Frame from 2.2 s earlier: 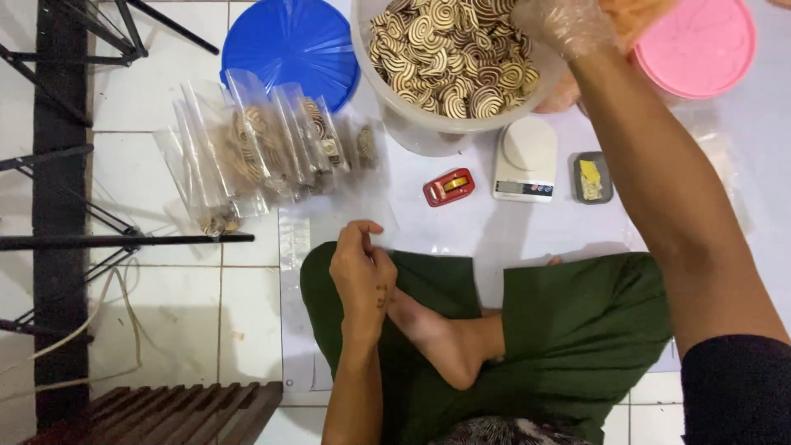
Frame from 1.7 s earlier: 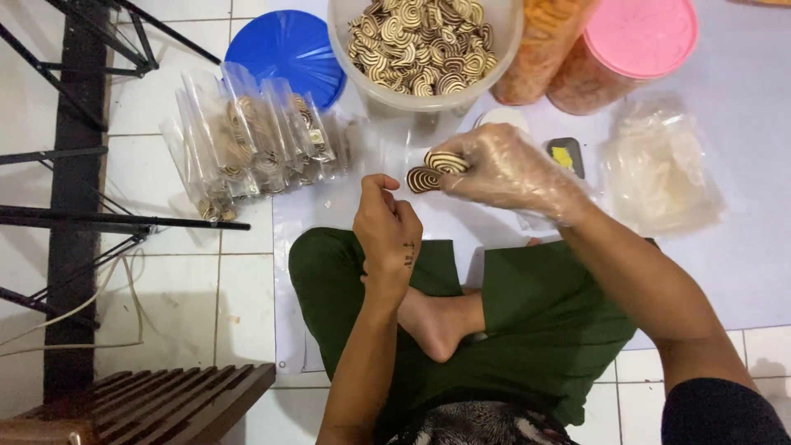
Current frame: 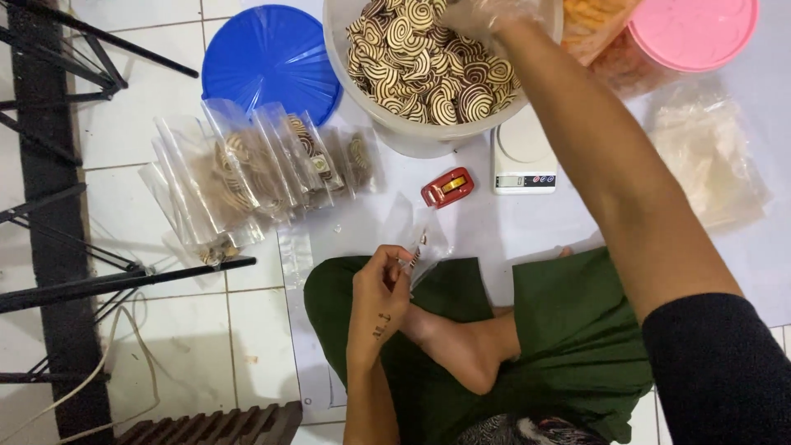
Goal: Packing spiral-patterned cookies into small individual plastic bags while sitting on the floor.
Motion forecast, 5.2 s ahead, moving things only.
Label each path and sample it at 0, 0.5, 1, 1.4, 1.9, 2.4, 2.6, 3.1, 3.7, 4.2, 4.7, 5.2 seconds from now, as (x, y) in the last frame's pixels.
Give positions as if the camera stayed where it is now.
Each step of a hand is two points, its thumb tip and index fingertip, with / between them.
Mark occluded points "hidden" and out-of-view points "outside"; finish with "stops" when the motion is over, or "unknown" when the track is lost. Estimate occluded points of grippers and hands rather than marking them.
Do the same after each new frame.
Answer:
clear plastic cookie bag: (418, 241) (416, 245) (415, 250) (421, 257) (425, 263) (423, 268) (425, 272) (422, 262) (436, 285) (433, 261) (416, 247) (423, 253)
spiral cookie: hidden hidden hidden hidden hidden hidden hidden (463, 65) (424, 271) hidden hidden hidden
left hand: (406, 275)/(411, 262) (400, 272)/(407, 263) (399, 276)/(408, 264) (402, 284)/(410, 270) (402, 283)/(410, 271) (402, 288)/(410, 275) (401, 290)/(410, 277) (390, 268)/(395, 254) (409, 265)/(412, 253) (397, 269)/(395, 254) (387, 256)/(387, 244) (392, 255)/(390, 242)

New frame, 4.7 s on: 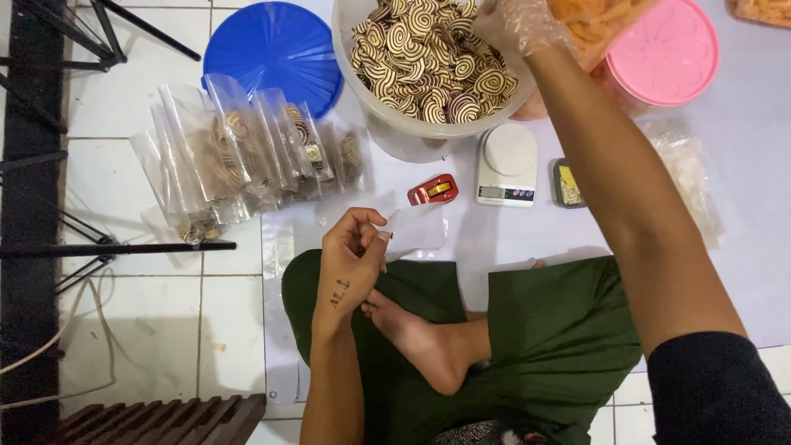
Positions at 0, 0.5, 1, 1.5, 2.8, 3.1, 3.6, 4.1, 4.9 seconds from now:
clear plastic cookie bag: (413, 229) (419, 235) (439, 263) (479, 279) (506, 165) (507, 164) (507, 164) (507, 164) (506, 256)
spiral cookie: hidden (440, 62) (430, 257) hidden hidden hidden hidden hidden hidden
left hand: (384, 239)/(385, 226) (388, 238)/(388, 224) (412, 242)/(416, 223) (429, 276)/(445, 238) (479, 217)/(470, 195) (482, 214)/(459, 195) (480, 215)/(458, 199) (471, 216)/(456, 205) (458, 200)/(484, 214)
right hand: (507, 55)/(498, 50) (463, 66)/(464, 60) (426, 236)/(455, 233) (525, 265)/(512, 249) (524, 209)/(527, 192) (521, 202)/(538, 183) (518, 199)/(523, 195) (514, 214)/(535, 185) (556, 220)/(527, 203)

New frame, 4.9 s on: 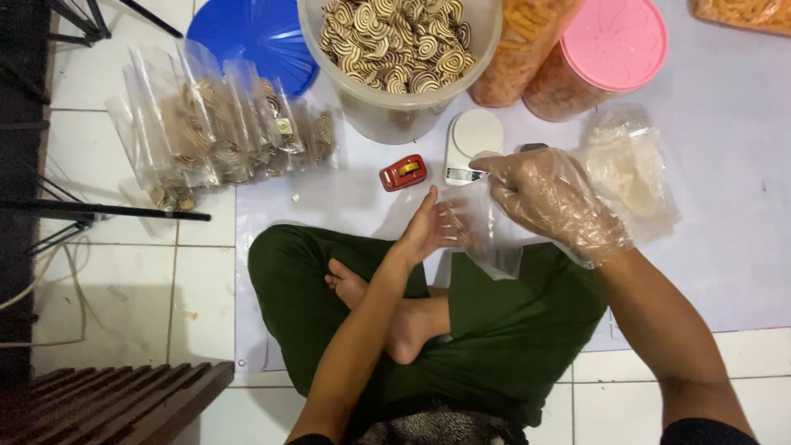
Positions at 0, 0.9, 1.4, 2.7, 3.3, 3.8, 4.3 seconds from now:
clear plastic cookie bag: (472, 230) (356, 218) (360, 205) (442, 197) (503, 153) (477, 142) (477, 142)
left hand: (431, 183)/(459, 200) (329, 198)/(344, 197) (329, 200)/(341, 200) (409, 197)/(409, 183) (409, 218)/(407, 205) (407, 219)/(401, 212) (407, 220)/(400, 211)
right hand: (504, 176)/(479, 163) (415, 39)/(411, 36) (409, 20)/(405, 17) (478, 218)/(516, 122) (522, 134)/(518, 135) (517, 150)/(519, 154) (522, 160)/(516, 178)

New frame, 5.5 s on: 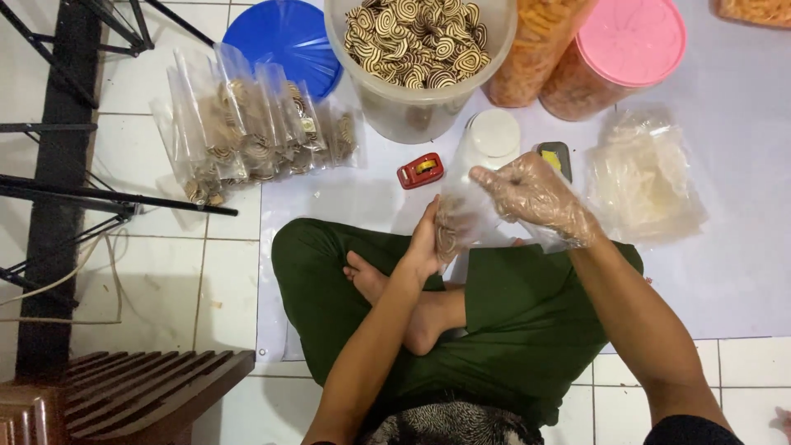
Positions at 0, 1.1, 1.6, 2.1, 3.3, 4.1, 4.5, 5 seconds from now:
clear plastic cookie bag: (462, 208) (447, 198) (414, 199) (418, 200) (493, 189) (512, 135) (495, 136) (495, 136)
left hand: (435, 192)/(458, 204) (415, 182)/(433, 186) (392, 170)/(404, 171) (398, 176)/(407, 177) (448, 177)/(469, 177) (430, 208)/(444, 208) stops
right hand: (475, 168)/(511, 216) (456, 154)/(480, 163) (472, 75)/(496, 57) (478, 45)/(490, 49) (564, 172)/(599, 122) (547, 126)/(559, 123) (533, 152)/(537, 168) (533, 152)/(534, 170)

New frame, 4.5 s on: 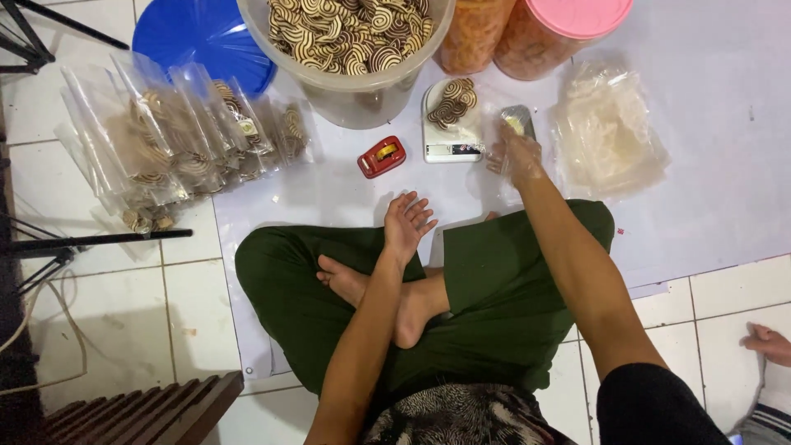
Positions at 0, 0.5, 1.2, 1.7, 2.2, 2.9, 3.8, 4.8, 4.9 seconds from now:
clear plastic cookie bag: (459, 108) (459, 108) (467, 189) (431, 176) (430, 189) (439, 207) (445, 216) (346, 218) (334, 219)
left hand: (402, 193)/(414, 195) (403, 194)/(413, 195) (421, 189)/(444, 186) (386, 185)/(399, 161) (380, 187)/(392, 176) (437, 223)/(417, 168) (423, 222)/(417, 169) (307, 229)/(320, 207) (296, 228)/(310, 208)
right hand: (500, 120)/(506, 135) (499, 120)/(503, 137) (491, 168)/(497, 162) (519, 159)/(538, 119) (516, 182)/(519, 161) (525, 163)/(528, 163) (473, 232)/(468, 209) outside (433, 9)/outside

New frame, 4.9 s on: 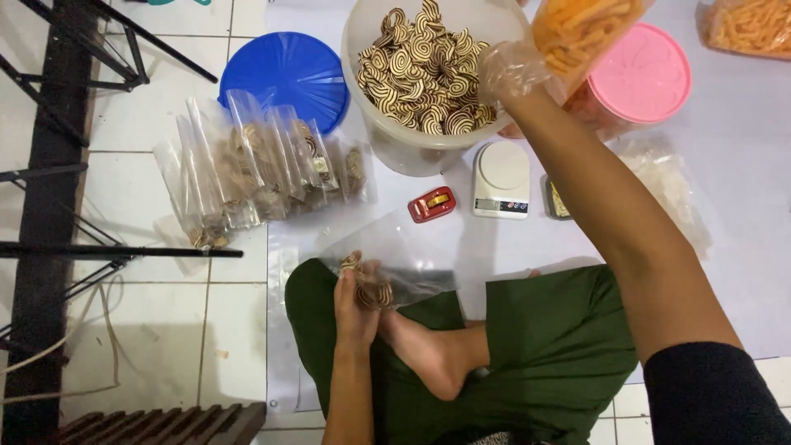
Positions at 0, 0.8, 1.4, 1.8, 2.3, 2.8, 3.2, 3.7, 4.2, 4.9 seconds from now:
clear plastic cookie bag: (381, 266) (397, 253) (482, 265) (509, 252) (546, 184) (497, 172) stops
left hand: (348, 273)/(360, 253) (356, 256)/(367, 238) (431, 252)/(458, 241) (461, 254)/(478, 228) (444, 256)/(455, 250) (431, 248)/(438, 246) stops
right hand: (492, 89)/(501, 76) (471, 130)/(473, 124) (547, 237)/(541, 206) (594, 261)/(586, 236) (584, 175)/(573, 156) (530, 198)/(530, 201) (516, 209)/(511, 213) (529, 205)/(518, 218) stops

